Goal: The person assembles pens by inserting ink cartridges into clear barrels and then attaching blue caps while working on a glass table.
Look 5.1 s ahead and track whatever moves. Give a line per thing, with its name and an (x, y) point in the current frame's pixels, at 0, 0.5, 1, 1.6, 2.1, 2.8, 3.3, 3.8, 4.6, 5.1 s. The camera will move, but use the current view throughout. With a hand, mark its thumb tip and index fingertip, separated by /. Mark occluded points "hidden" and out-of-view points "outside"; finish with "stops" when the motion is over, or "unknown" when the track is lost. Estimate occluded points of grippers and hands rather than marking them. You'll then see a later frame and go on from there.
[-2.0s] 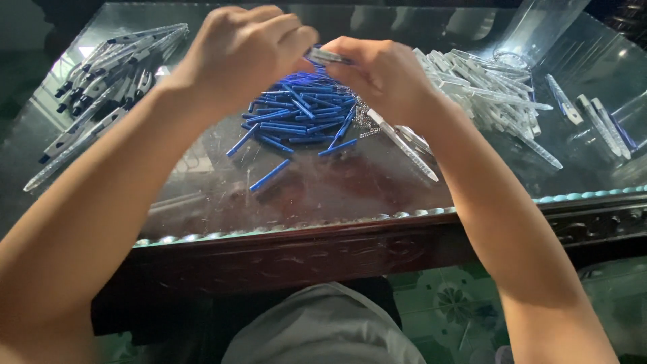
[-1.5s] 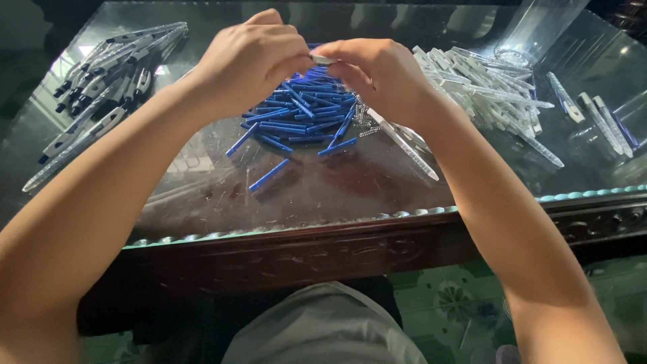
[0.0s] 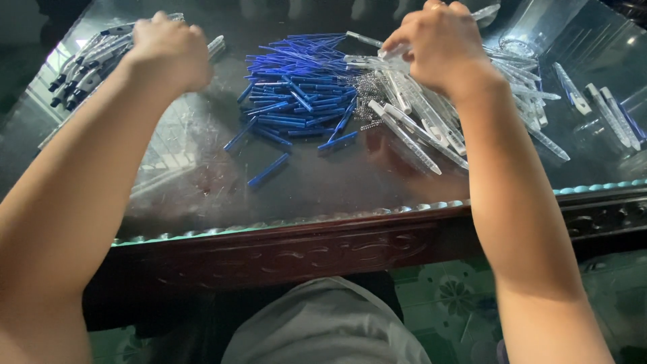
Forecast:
clear pen barrel with white grip: hidden hidden (318, 23) (324, 51) (319, 46) (346, 41) (347, 58) (356, 35) (338, 47) (367, 34)
left hand: (215, 67)/(190, 52) (178, 74)/(180, 77) (291, 4)/(285, 10) (317, 61)/(291, 59) (311, 41)/(289, 81) (316, 30)/(291, 62) (321, 51)/(305, 76) (299, 24)/(268, 49) (315, 42)/(308, 67) (287, 30)/(265, 75)
right hand: (407, 55)/(382, 48) (402, 49)/(394, 33) (330, 43)/(336, 25) (329, 47)/(330, 47) (336, 53)/(309, 39) (326, 50)/(328, 38) (323, 71)/(320, 51) (335, 37)/(327, 22) (329, 47)/(317, 42) (354, 40)/(343, 32)

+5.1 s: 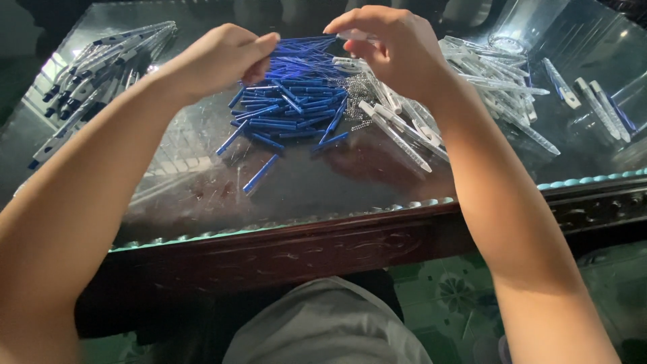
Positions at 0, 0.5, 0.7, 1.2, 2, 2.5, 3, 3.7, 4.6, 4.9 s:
clear pen barrel with white grip: (356, 34) (370, 42) (368, 44) (371, 57) (391, 45) hidden hidden hidden hidden hidden
clear pen barrel with white grip: hidden hidden hidden hidden hidden hidden (320, 45) (314, 68) (333, 54) (341, 67)
left hand: (277, 33)/(257, 78) (325, 84)/(311, 79) (326, 74)/(323, 84) (274, 39)/(275, 43) (146, 76)/(139, 75) (142, 79)/(129, 78) (282, 18)/(275, 40) (308, 66)/(301, 74) (322, 69)/(312, 41) (317, 54)/(307, 71)
right hand: (344, 41)/(332, 34) (329, 58)/(316, 63) (326, 61)/(312, 61) (366, 72)/(348, 66) (385, 52)/(377, 37) (370, 40)/(372, 23) unknown

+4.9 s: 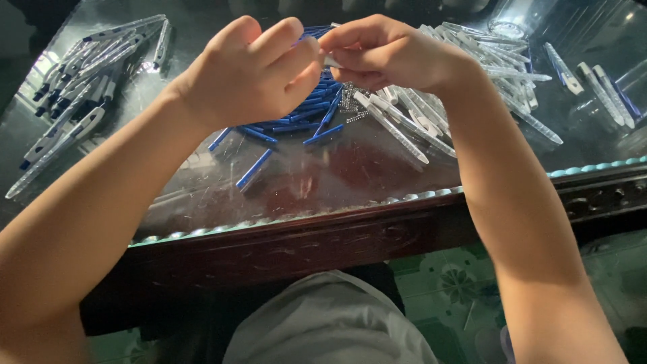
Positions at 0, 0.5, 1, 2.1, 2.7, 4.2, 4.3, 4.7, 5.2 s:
clear pen barrel with white grip: (332, 62) (369, 47) (418, 31) hidden hidden hidden hidden hidden hidden
clear pen barrel with white grip: hidden hidden hidden (303, 31) (314, 58) (413, 24) (417, 21) hidden hidden
left hand: (305, 48)/(296, 67) (260, 24)/(266, 20) (195, 49)/(188, 41) (279, 10)/(265, 39) (289, 61)/(279, 68) (146, 58)/(146, 53) (139, 59)/(136, 55) (140, 77)/(122, 78) (245, 44)/(257, 29)
right hand: (333, 56)/(313, 67) (376, 52)/(348, 56) (375, 66)/(369, 53) (315, 31)/(301, 26) (310, 69)/(312, 62) (391, 41)/(371, 35) (393, 38)/(372, 30) (390, 18)/(390, 25) (328, 31)/outside

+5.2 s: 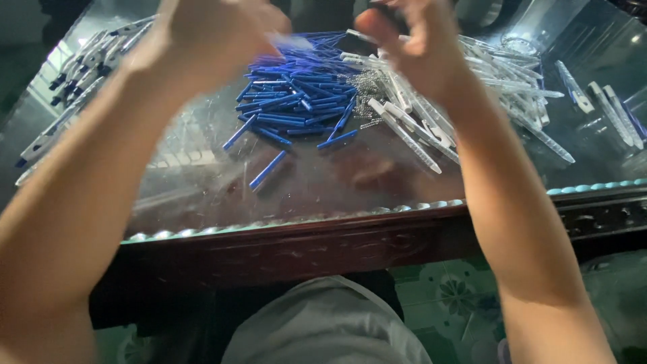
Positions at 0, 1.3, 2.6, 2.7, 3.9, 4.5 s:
clear pen barrel with white grip: (288, 42) (352, 47) (427, 36) (427, 34) hidden hidden
left hand: (266, 44)/(279, 30) (276, 31)/(256, 65) (262, 41)/(246, 11) (232, 47)/(204, 21) unknown
right hand: (352, 36)/(360, 6) (362, 60)/(331, 37) (393, 59)/(374, 55) (401, 56)/(377, 55) (389, 13)/(381, 13) (355, 41)/(348, 64)

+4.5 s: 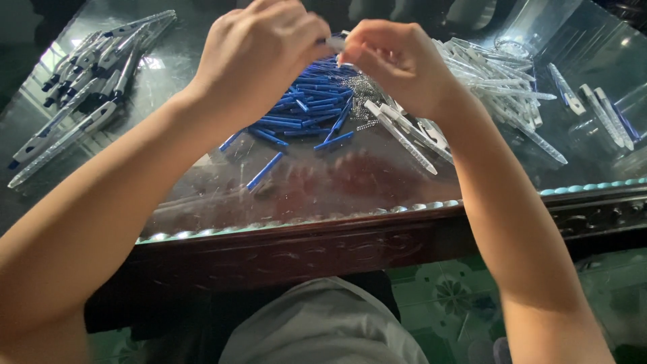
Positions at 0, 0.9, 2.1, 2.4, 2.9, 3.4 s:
clear pen barrel with white grip: (336, 43) (367, 35) (415, 41) (433, 27) hidden hidden
left hand: (330, 43)/(313, 35) (279, 19)/(273, 57) (200, 36)/(229, 21) (138, 64)/(145, 76) unknown
right hand: (347, 44)/(341, 66) (365, 43)/(339, 23) (384, 66)/(373, 61) (408, 41)/(384, 38) (406, 33)/(403, 34) (351, 57)/outside

